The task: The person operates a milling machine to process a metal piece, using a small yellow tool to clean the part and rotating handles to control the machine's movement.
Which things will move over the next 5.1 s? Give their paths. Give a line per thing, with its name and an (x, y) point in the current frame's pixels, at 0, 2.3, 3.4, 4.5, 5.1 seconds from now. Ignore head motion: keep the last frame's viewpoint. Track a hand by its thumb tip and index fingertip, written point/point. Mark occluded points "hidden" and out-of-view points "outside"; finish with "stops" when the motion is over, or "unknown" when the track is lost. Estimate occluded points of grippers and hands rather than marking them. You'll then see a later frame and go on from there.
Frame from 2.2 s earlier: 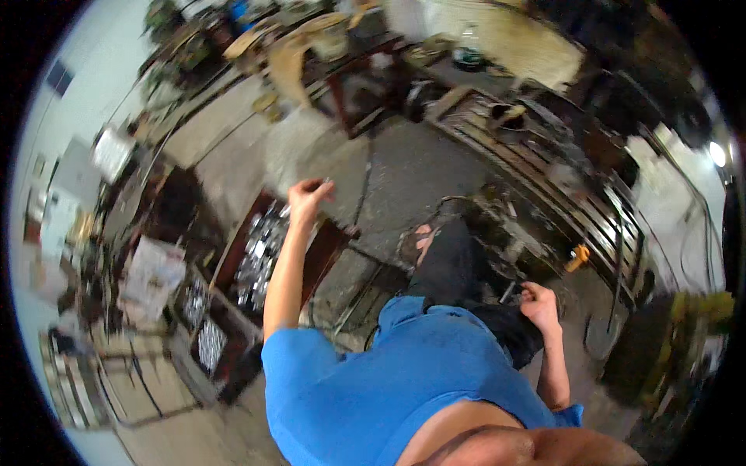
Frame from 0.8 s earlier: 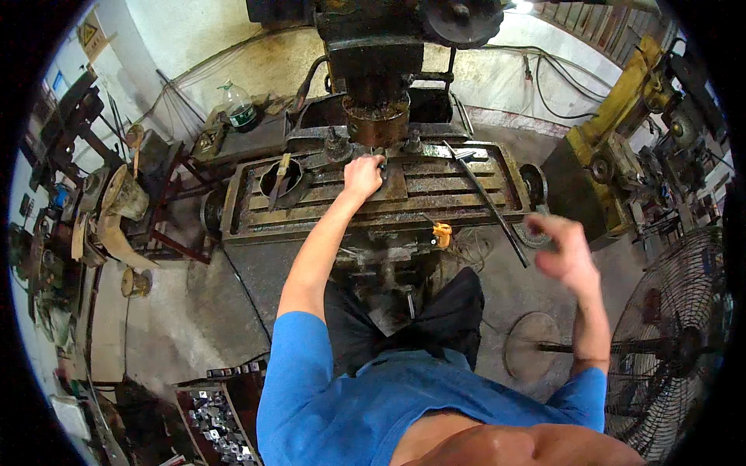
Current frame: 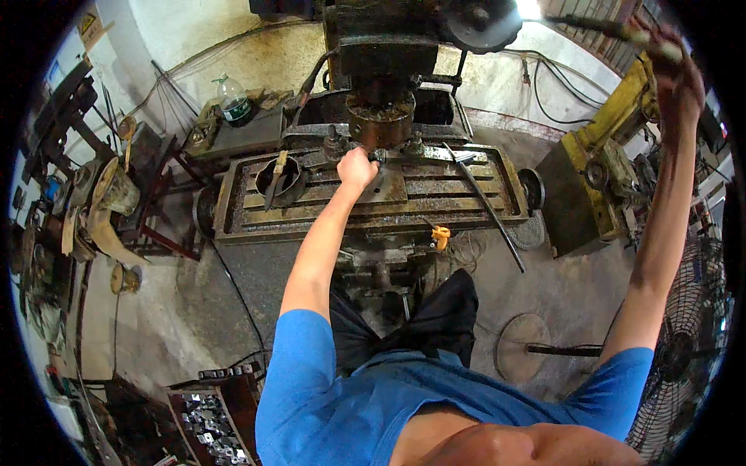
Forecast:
machine feed lever with cream grip: (624, 33) (585, 120) (584, 118) (580, 140) (568, 147)
small oil brush: (276, 176) (273, 176) (257, 200) (363, 164) (279, 165)
left hand: (377, 164)/(362, 161) (257, 194)/(257, 186) (236, 212)/(237, 211) (355, 170)/(353, 167) (270, 183)/(268, 177)

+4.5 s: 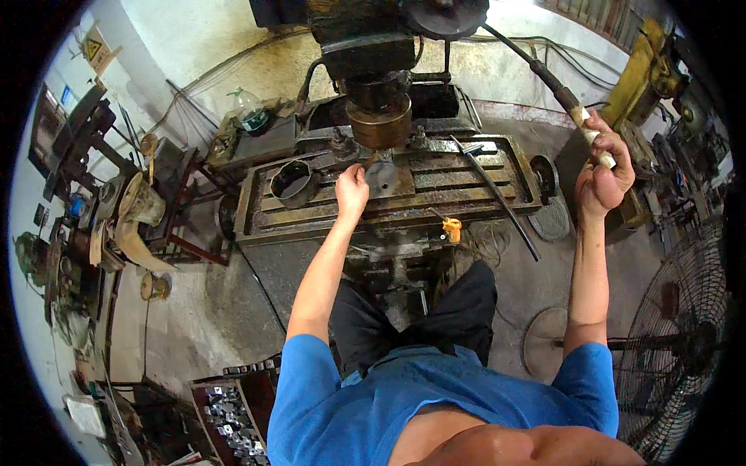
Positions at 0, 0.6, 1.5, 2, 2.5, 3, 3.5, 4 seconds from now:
yellow air blow gun: (452, 228) (452, 228) (452, 228) (452, 228) (452, 228) (452, 228) (448, 227) (429, 209)
machine feed lever with cream grip: (580, 115) (569, 131) (578, 131) (587, 93) (594, 37) (615, 22) stops
small oil brush: (368, 163) (288, 171) (295, 180) stops
left hand: (361, 170)/(360, 167) (282, 189)/(279, 183) (198, 329)/(191, 323) (214, 409)/(207, 409) (216, 404)/(210, 405) (219, 403)/(211, 403) (212, 402)/(203, 399) (219, 406)/(212, 402)
right hand: (601, 166)/(597, 141) (590, 174)/(582, 155) (608, 151)/(601, 128) unknown

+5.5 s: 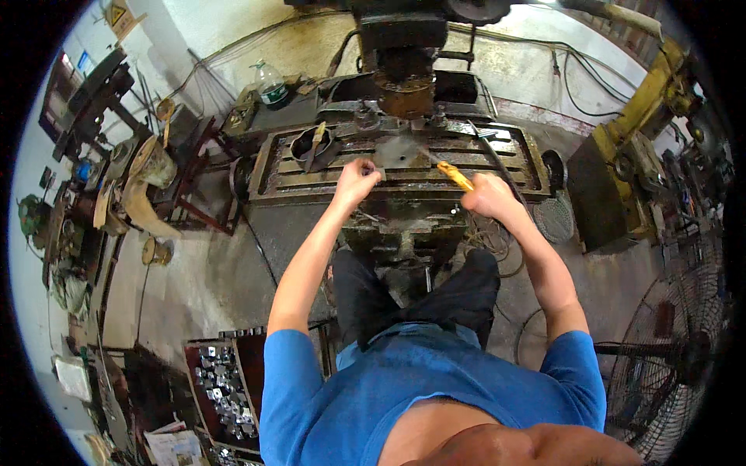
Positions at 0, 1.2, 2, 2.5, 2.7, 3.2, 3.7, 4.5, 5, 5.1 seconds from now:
yellow air blow gun: (452, 174) (461, 206) stops
machine feed lever with cream grip: (612, 12) (612, 12) (612, 12) (578, 68) (582, 67) (579, 84) (590, 113) (580, 120) (591, 107) (590, 104)
small square metal piece: (367, 169) (409, 156) (399, 134) (399, 132) (401, 132) (401, 131) hidden hidden hidden hidden
left hand: (376, 176)/(371, 171) (408, 162)/(406, 154) (399, 139)/(389, 133) (404, 137)/(388, 135) (405, 137)/(388, 136) (403, 136)/(389, 134) (321, 212)/(318, 201) (222, 369)/(211, 366) (218, 373)/(210, 368) (208, 365)/(198, 359)
right hand: (468, 200)/(475, 194) (470, 219)/(471, 213) (601, 121)/(598, 86) (640, 129)/(625, 96) (636, 127)/(625, 96) (622, 143)/(613, 124) (616, 145)/(610, 125) (604, 138)/(601, 123) (607, 128)/(607, 112) (607, 127)/(605, 113)

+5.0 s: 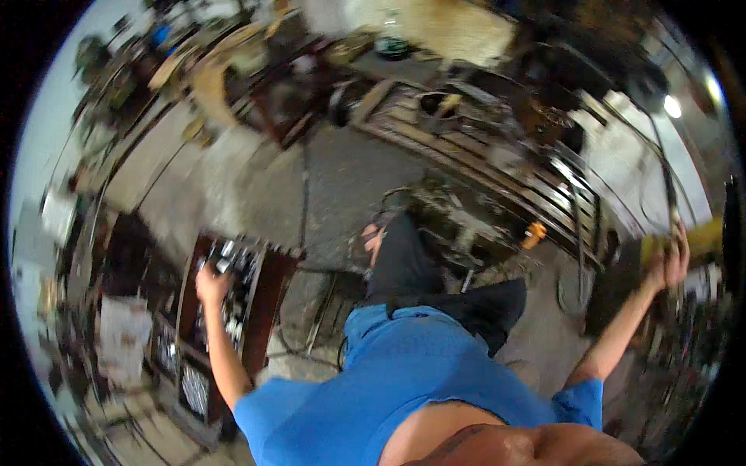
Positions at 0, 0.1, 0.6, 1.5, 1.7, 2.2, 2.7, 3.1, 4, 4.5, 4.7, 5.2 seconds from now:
yellow air blow gun: (534, 234) (534, 234) (534, 234) (534, 234) (528, 233) (568, 225) (532, 165) (470, 232) (535, 197) (556, 196) (553, 204) (542, 218)
machine feed lever with cream grip: (675, 218) (678, 216) (691, 209) hidden hidden hidden hidden hidden hidden hidden hidden hidden
small square metal piece: (220, 267) (214, 253) (333, 147) (293, 168) (284, 177) (286, 179) (292, 185) (343, 191) (372, 196) (505, 154) (510, 152) (511, 151)
left hand: (223, 271)/(216, 263) (218, 259)/(209, 249) (322, 145)/(319, 144) (288, 155)/(285, 159) (281, 161)/(280, 166) (281, 168)/(283, 173) (290, 170)/(288, 179) (338, 176)/(341, 179) (382, 204)/(373, 187) (502, 165)/(497, 151) (504, 161)/(503, 150) (504, 157)/(507, 150)
right hand: (673, 240)/(679, 228) (675, 239)/(680, 228) (693, 242)/(694, 223) (574, 258)/(575, 249) (525, 248)/(524, 246) (549, 246)/(548, 224) (536, 184)/(540, 185) (489, 262)/(496, 254) (536, 223)/(540, 222) (558, 223)/(563, 224) (555, 226)/(559, 227) (541, 232)/(540, 227)

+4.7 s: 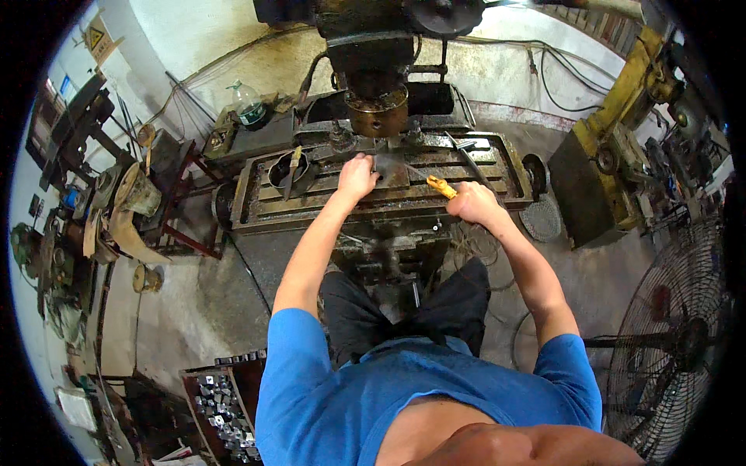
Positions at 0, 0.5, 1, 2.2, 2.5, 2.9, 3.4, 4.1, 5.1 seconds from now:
yellow air blow gun: (439, 186) (439, 204) (442, 221) stops
machine feed lever with cream grip: (604, 5) (604, 5) (604, 5) (562, 91) (556, 99) (554, 96) (566, 98) (565, 108) (549, 129)
small oil brush: (293, 169) (293, 169) (293, 169) (293, 169) (293, 169) (293, 169) (291, 168) (359, 153) (372, 163)
small square metal piece: (373, 165) (374, 163) (378, 148) (375, 149) (375, 148) (372, 151) (381, 149) (381, 149) hidden
left hand: (375, 176)/(368, 166) (373, 172)/(373, 162) (381, 158)/(372, 149) (383, 154)/(368, 154) (382, 155)/(366, 157) (376, 156)/(367, 150) (294, 189)/(285, 176) (358, 155)/(357, 153) (354, 172)/(357, 171)
right hand: (454, 204)/(462, 201) (447, 216)/(445, 212) (462, 240)/(461, 228) (602, 140)/(604, 132) (599, 147)/(600, 140) (591, 148)/(596, 140) (595, 138)/(599, 130) (589, 149)/(592, 142) (568, 168)/(569, 170)

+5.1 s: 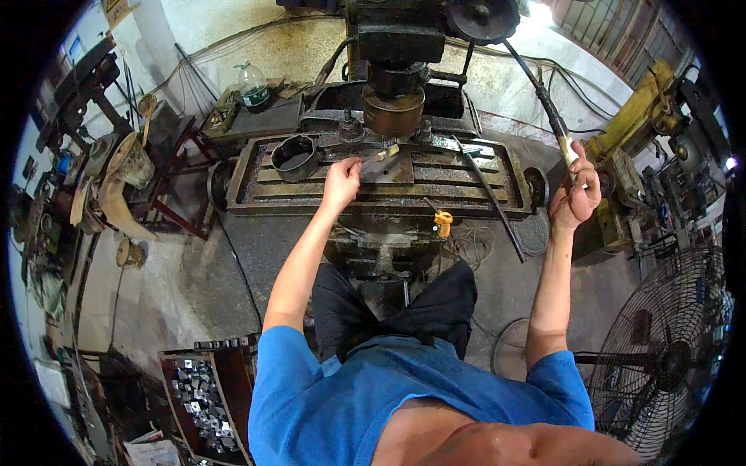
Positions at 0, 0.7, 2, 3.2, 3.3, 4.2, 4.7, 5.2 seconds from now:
yellow air blow gun: (443, 223) (443, 223) (443, 223) (425, 191) (418, 183) (330, 288) (339, 290) (346, 302)
machine feed lever with cream grip: (565, 144) (578, 134) (619, 38) hidden hidden hidden hidden hidden
small oil brush: (379, 157) (384, 154) (360, 150) (298, 153) stops
left hand: (360, 164)/(363, 163) (365, 165)/(364, 159) (346, 161)/(345, 154) (238, 214)/(237, 211) (234, 218)/(232, 214) (261, 267)/(255, 253) (179, 370)/(172, 373) (188, 366)/(175, 359)
right hand: (575, 184)/(575, 185) (593, 167)/(590, 170) (657, 84)/(662, 69) (444, 222)/(449, 210) (435, 205)/(441, 201) (359, 297)/(362, 286) (364, 302)/(358, 289) (371, 311)/(366, 297)

